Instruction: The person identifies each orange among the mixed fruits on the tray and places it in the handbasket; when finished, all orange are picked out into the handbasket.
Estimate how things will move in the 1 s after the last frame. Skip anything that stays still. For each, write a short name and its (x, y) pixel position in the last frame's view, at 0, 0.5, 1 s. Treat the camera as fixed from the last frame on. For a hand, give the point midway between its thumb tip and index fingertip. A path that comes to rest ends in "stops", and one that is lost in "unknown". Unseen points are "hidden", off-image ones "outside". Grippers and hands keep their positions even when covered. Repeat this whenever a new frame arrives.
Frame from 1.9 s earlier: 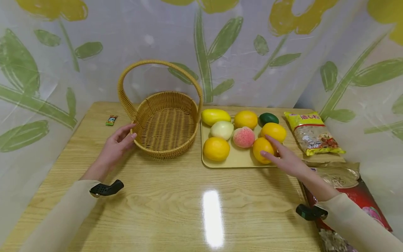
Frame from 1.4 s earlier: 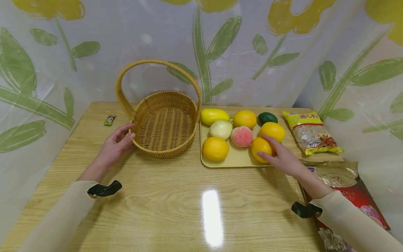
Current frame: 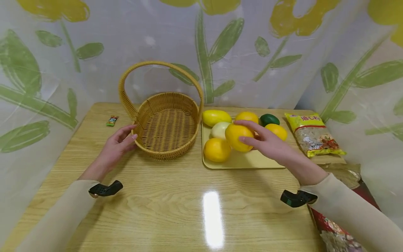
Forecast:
orange: (240, 137) (188, 128) (169, 105)
right hand: (232, 130) (177, 121) (160, 98)

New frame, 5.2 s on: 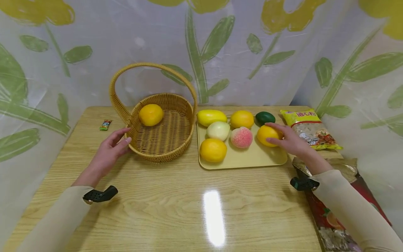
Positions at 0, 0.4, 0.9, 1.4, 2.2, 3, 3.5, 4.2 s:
orange: (269, 136) (268, 136) (268, 136) (267, 132) (238, 127) (172, 115) (167, 110) (173, 117)
right hand: (260, 131) (258, 131) (256, 131) (255, 128) (226, 122) (160, 108) (157, 101) (163, 108)

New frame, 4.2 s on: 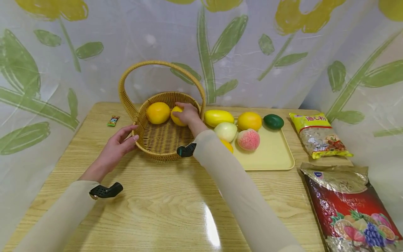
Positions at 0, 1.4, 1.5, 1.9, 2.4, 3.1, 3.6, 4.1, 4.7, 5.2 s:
orange: (227, 146) (227, 146) (227, 146) (227, 146) (227, 146) (227, 146) (224, 153) (221, 153) (226, 157) (227, 157)
right hand: (170, 107) (168, 127) (172, 135) (210, 146) (232, 150) (224, 149) (218, 147) (212, 147) (217, 150) (218, 150)

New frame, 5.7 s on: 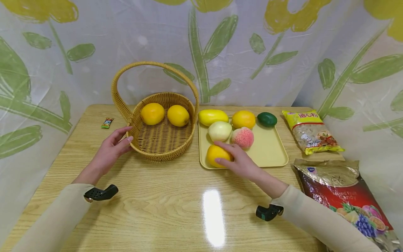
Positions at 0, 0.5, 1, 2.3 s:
orange: (219, 155) (218, 149) (200, 130) (152, 131)
right hand: (210, 151) (208, 145) (189, 125) (141, 125)

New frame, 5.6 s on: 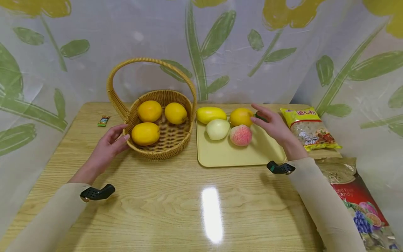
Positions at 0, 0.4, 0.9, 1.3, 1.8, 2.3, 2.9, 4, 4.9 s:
orange: (241, 117) (241, 117) (241, 117) (241, 118) (243, 118) (243, 117) (241, 118) (219, 119) (187, 124)
right hand: (246, 112) (243, 111) (236, 112) (236, 114) (237, 114) (236, 113) (234, 113) (210, 114) (178, 119)

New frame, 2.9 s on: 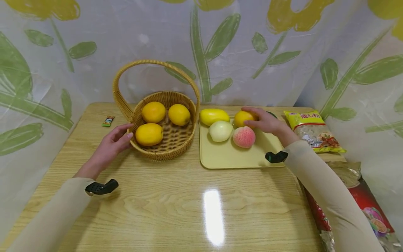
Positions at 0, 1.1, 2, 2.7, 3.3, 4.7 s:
orange: (244, 120) (222, 121) (190, 125) (172, 121) (173, 128) (176, 135)
right hand: (238, 115) (213, 116) (182, 120) (161, 116) (161, 126) (170, 133)

